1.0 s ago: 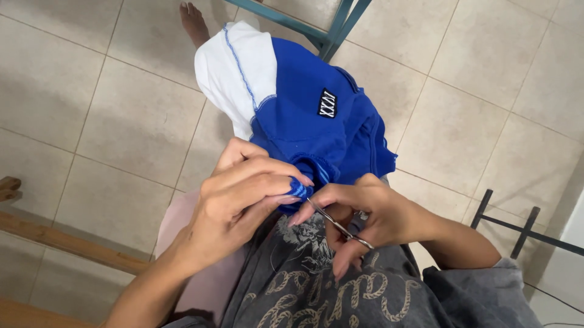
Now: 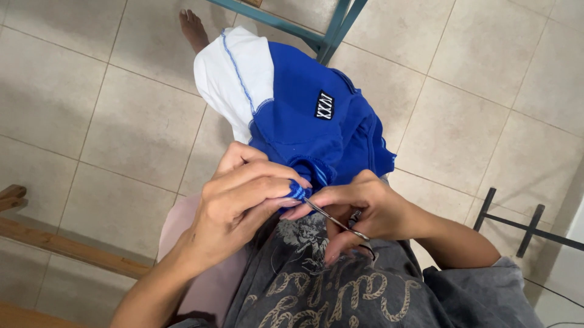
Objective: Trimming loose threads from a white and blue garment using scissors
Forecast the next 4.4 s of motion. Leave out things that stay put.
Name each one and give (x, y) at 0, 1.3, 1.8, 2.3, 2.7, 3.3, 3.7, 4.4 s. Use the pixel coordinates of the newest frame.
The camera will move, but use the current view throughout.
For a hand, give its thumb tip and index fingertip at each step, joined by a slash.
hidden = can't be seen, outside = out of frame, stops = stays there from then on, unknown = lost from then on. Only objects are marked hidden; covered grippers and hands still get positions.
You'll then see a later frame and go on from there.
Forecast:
small metal scissors: (338, 223) hidden (346, 163) (341, 145) (344, 153) (298, 132) (311, 160) (335, 209)
left hand: (287, 197)/(295, 199) (285, 192)/(296, 184) (284, 187)/(288, 184) (278, 176)/(278, 170) (295, 187)/(285, 196) (287, 193)/(297, 190) (285, 179)/(292, 181) (284, 188)/(297, 186)
right hand: (329, 266)/(299, 211) (341, 176)/(345, 144) (302, 183)/(313, 168) (305, 168)/(307, 145) (298, 159)/(305, 144) (283, 167)/(263, 131) (330, 231)/(327, 172) (317, 242)/(305, 196)

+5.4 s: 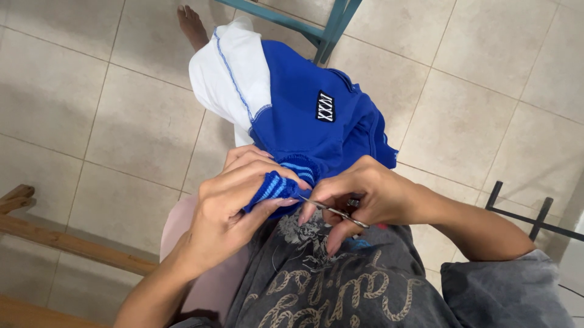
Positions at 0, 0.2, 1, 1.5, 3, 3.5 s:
small metal scissors: (333, 210) (330, 210) (334, 212) (321, 151) (293, 144) (357, 216)
left hand: (285, 198)/(294, 203) (287, 200)/(295, 202) (296, 202)/(304, 201) (283, 197)/(276, 196) (291, 199)/(299, 198) (285, 193)/(293, 195)
right hand: (331, 257)/(305, 222) (324, 253)/(307, 219) (330, 255)/(318, 229) (309, 188)/(302, 146) (277, 174)/(267, 139) (372, 279)/(326, 209)

